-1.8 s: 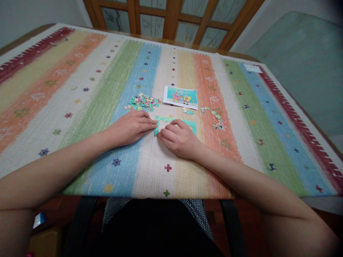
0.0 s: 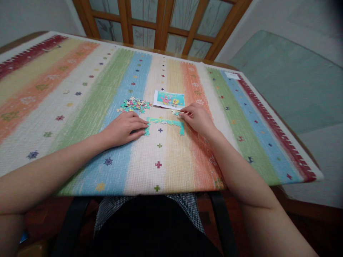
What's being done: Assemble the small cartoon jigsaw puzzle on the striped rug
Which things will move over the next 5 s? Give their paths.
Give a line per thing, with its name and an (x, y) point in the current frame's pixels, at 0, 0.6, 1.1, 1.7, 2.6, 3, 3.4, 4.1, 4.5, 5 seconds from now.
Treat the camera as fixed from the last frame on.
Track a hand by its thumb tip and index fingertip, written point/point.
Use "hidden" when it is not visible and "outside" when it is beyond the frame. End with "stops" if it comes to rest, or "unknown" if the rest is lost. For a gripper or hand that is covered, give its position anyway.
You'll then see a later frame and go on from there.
turquoise jigsaw edge piece: (177, 114) (181, 113) (185, 136) (185, 138) (183, 140) stops
right hand: (181, 114)/(179, 113) (181, 115)/(182, 113) (183, 136)/(183, 135) (185, 139)/(184, 135) (184, 141)/(185, 139) (186, 140)/(183, 140) (186, 140)/(182, 141) (183, 116)/(181, 117) (170, 113)/(170, 114) (168, 116)/(169, 115)

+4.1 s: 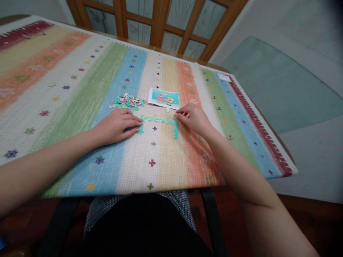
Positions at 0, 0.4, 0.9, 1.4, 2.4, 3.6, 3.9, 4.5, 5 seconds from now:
pale green jigsaw piece: (168, 110) (164, 111) (163, 114) (164, 114) (163, 114) (139, 137) stops
right hand: (177, 114)/(176, 116) (165, 111)/(165, 112) (162, 114)/(164, 113) (164, 113)/(166, 120) (162, 115)/(163, 118) (136, 150)/(140, 142) (159, 139)/(157, 136) (207, 115)/(203, 114) (196, 115)/(199, 119)

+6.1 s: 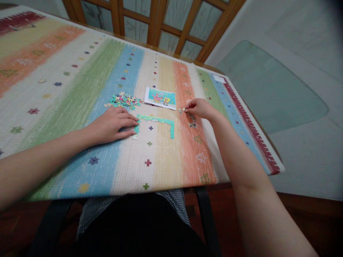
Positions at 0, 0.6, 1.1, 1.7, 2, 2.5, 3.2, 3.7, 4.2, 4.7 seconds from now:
pale green and yellow jigsaw piece: (184, 109) (179, 120) (176, 136) (174, 139) (181, 132) (184, 118) stops
right hand: (185, 112)/(186, 112) (180, 122)/(179, 120) (177, 135)/(177, 136) (174, 136)/(174, 137) (182, 128)/(181, 130) (196, 109)/(193, 108) (199, 111)/(197, 111) (197, 122)/(195, 120) (198, 116)/(197, 116) (201, 115)/(196, 114)

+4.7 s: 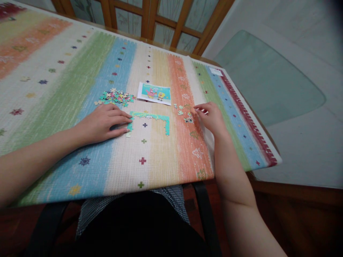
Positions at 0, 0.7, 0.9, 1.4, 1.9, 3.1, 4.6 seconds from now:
light multicolored jigsaw piece: (189, 113) (189, 113) (189, 113) (189, 113) (189, 113) hidden (178, 126)
right hand: (197, 110)/(192, 109) (191, 116)/(189, 115) (193, 116)/(192, 117) (191, 121)/(192, 122) (191, 121)/(192, 121) (181, 113)/(180, 113) (177, 129)/(177, 124)

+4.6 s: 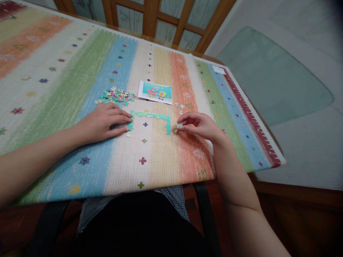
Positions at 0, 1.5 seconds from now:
light multicolored jigsaw piece: (179, 126) (191, 110)
right hand: (178, 129)/(178, 124) (189, 111)/(193, 111)

